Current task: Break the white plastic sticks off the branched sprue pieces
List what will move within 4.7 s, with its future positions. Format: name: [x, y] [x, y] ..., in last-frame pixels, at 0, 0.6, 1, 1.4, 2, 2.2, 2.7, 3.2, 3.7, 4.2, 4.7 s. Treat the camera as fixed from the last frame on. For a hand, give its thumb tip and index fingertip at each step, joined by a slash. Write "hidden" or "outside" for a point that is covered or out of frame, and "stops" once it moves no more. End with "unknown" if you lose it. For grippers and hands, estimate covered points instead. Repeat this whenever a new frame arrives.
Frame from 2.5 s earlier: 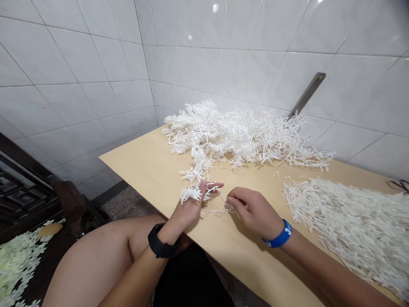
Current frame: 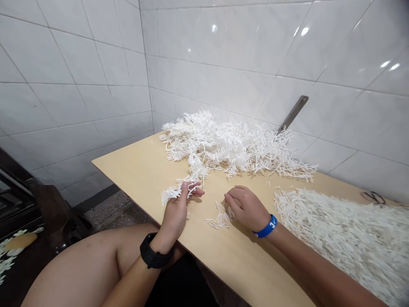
white branched plastic sprue: [178, 192] [177, 192] [176, 193] [180, 192] [171, 192] [177, 193] [189, 201] [197, 208] [194, 200] [198, 206] [207, 219]
left hand: [187, 182]/[199, 189] [188, 184]/[198, 187] [188, 184]/[198, 188] [189, 184]/[199, 190] [183, 182]/[192, 184] [189, 183]/[198, 186] [201, 190]/[215, 191] [212, 200]/[219, 193] [201, 190]/[212, 194] [209, 202]/[218, 192] [203, 205]/[215, 192]
right hand: [227, 194]/[228, 206] [284, 200]/[270, 195] [300, 196]/[286, 193] [296, 198]/[279, 192] [244, 205]/[239, 192] [277, 203]/[273, 191] [206, 210]/[202, 218] [216, 202]/[213, 217] [217, 201]/[215, 218] [223, 201]/[217, 214] [211, 209]/[211, 219]

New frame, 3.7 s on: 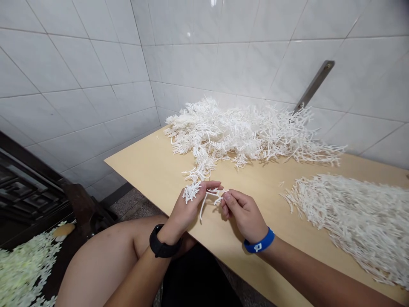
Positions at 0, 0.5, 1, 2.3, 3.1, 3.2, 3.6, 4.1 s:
white branched plastic sprue: [199, 193] [204, 199] [214, 211] [215, 199] [196, 186] [205, 194] [210, 206] [198, 194]
left hand: [205, 182]/[218, 185] [215, 194]/[224, 183] [209, 198]/[222, 183] [220, 195]/[226, 188] [199, 181]/[199, 190] [204, 184]/[203, 193] [215, 194]/[212, 202] [202, 184]/[201, 197]
right hand: [223, 193]/[222, 210] [229, 193]/[224, 206] [216, 202]/[218, 211] [220, 199]/[208, 200] [233, 200]/[235, 211] [237, 198]/[230, 201] [215, 202]/[218, 211] [226, 208]/[244, 217]

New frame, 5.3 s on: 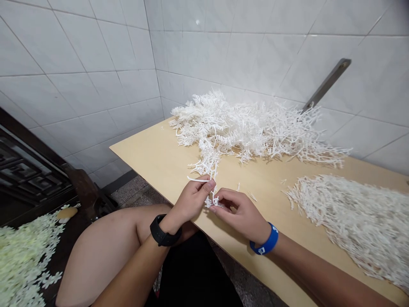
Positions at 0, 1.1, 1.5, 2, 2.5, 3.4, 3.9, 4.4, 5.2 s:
white branched plastic sprue: [210, 194] [209, 188] [198, 178] [206, 182] [222, 189] [219, 188] [214, 189] [198, 183] [200, 186]
left hand: [216, 181]/[210, 194] [210, 175]/[209, 189] [199, 169]/[201, 182] [206, 171]/[213, 180] [217, 177]/[229, 184] [217, 178]/[228, 175] [221, 182]/[231, 176] [213, 175]/[225, 183] [209, 174]/[221, 177]
right hand: [210, 207]/[217, 212] [218, 198]/[216, 192] [223, 206]/[231, 221] [221, 194]/[222, 185] [222, 195]/[220, 208] [219, 203]/[218, 190] [226, 194]/[223, 205] [235, 196]/[241, 206] [234, 193]/[234, 200]

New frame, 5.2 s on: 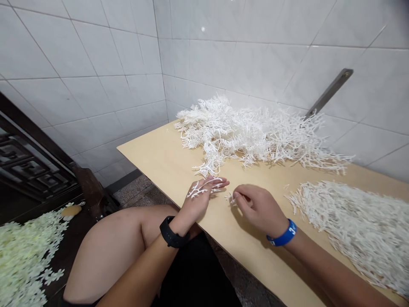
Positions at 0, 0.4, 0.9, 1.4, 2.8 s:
white branched plastic sprue: [204, 188] [207, 191] [203, 188] [207, 192] [197, 177]
left hand: [213, 177]/[225, 180] [221, 183]/[234, 183] [213, 176]/[229, 177] [219, 180]/[230, 185] [199, 169]/[208, 171]
right hand: [238, 196]/[237, 203] [218, 199]/[221, 209] [229, 194]/[238, 205] [219, 201]/[228, 214] [222, 204]/[217, 185]

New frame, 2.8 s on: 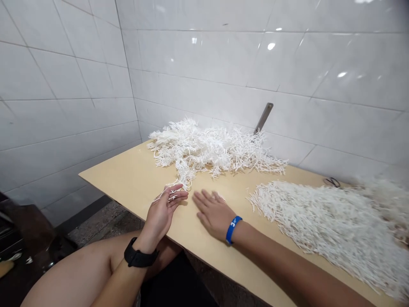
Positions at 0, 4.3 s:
left hand: [171, 185]/[180, 186] [183, 183]/[182, 175]
right hand: [196, 215]/[191, 198] [214, 233]/[205, 215]

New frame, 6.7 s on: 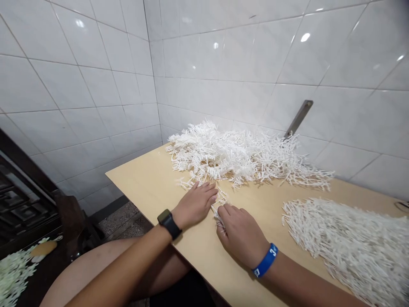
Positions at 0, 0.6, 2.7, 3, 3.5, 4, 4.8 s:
white branched plastic sprue: [216, 205] [228, 215] hidden [254, 287] [234, 280] [218, 239] [216, 215]
left hand: [217, 199]/[223, 194] [216, 197]/[220, 188] [210, 189]/[216, 183] [218, 205]/[224, 207] [231, 232]/[233, 251] [205, 180]/[211, 189] [263, 306]/outside
right hand: [222, 221]/[219, 220] [240, 239]/[245, 250] unknown

